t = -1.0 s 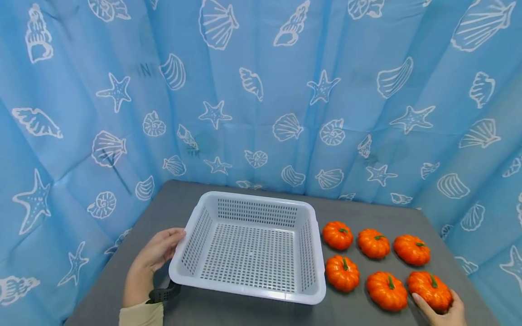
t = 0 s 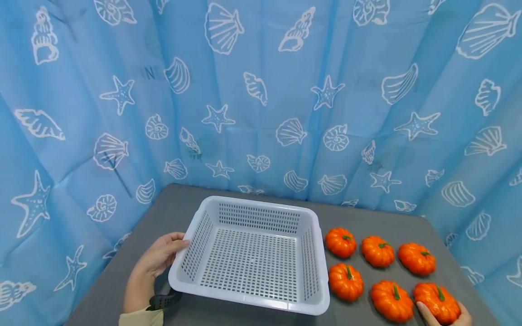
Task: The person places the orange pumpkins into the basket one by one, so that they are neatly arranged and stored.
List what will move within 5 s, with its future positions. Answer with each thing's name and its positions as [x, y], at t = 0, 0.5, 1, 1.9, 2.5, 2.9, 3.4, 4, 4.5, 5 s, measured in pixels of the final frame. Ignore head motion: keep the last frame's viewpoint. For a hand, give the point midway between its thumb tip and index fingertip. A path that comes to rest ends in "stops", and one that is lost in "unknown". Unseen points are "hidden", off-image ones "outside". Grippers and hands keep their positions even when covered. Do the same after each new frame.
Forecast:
orange pumpkin: hidden hidden [440, 292] [366, 237] [295, 217] [255, 213] [231, 213] [219, 223] [218, 231] [219, 232]

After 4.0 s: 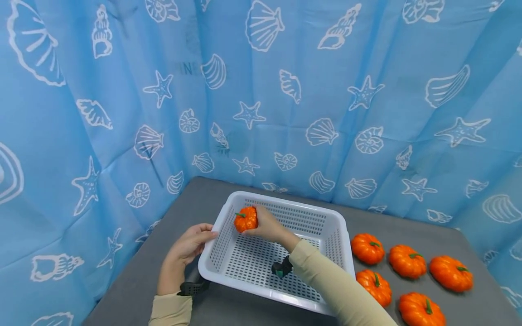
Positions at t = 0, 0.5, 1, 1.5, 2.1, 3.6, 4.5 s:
orange pumpkin: [246, 219] [244, 226] [245, 228] stops
right hand: [250, 220] [248, 227] [249, 227] [251, 228] [297, 201] [445, 309] [435, 308]

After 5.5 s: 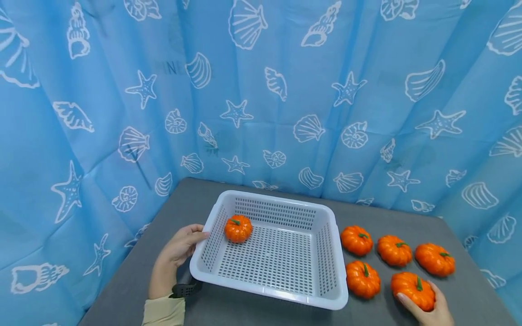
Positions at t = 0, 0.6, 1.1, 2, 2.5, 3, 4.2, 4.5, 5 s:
orange pumpkin: [414, 291] [401, 267] [380, 240] [330, 210] [299, 199] [280, 206] [267, 230] stops
right hand: [422, 288] [411, 262] [388, 234] [337, 203] [304, 195] [285, 202] [270, 229] stops

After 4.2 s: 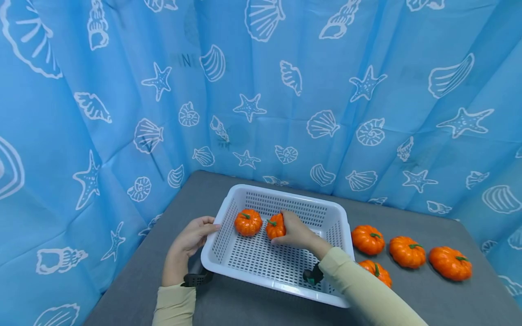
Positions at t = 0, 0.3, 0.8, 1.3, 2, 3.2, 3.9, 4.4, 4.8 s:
right hand: [280, 225] [280, 226] [280, 225] [281, 228] [286, 227] [365, 205] [397, 251] [394, 265] [388, 268]

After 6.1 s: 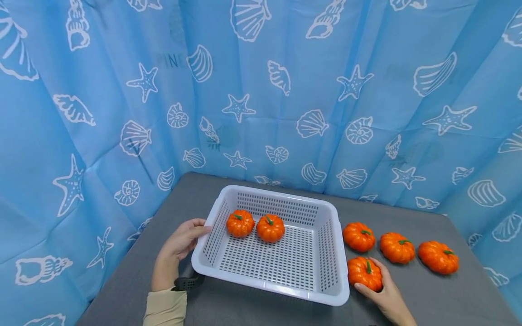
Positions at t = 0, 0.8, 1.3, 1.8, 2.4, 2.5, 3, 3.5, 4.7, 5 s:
orange pumpkin: [365, 274] [367, 273] [376, 265] [378, 246] [342, 219] [335, 217] [309, 216] [300, 223] [297, 229] [298, 230]
right hand: [369, 268] [374, 267] [384, 259] [383, 239] [347, 214] [339, 212] [311, 213] [301, 221] [302, 229] [302, 232]

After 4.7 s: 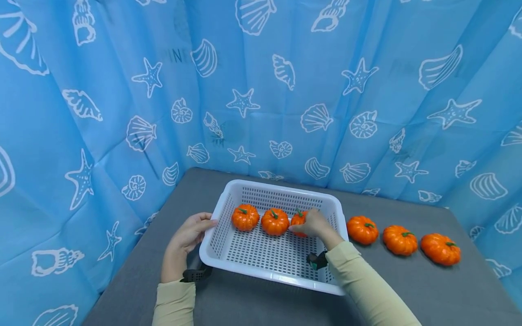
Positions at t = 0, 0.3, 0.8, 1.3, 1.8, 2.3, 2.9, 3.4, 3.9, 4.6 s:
right hand: [306, 223] [306, 226] [307, 230] [309, 227] [320, 208] [371, 210] [457, 266] [456, 259] [452, 250] [449, 248]

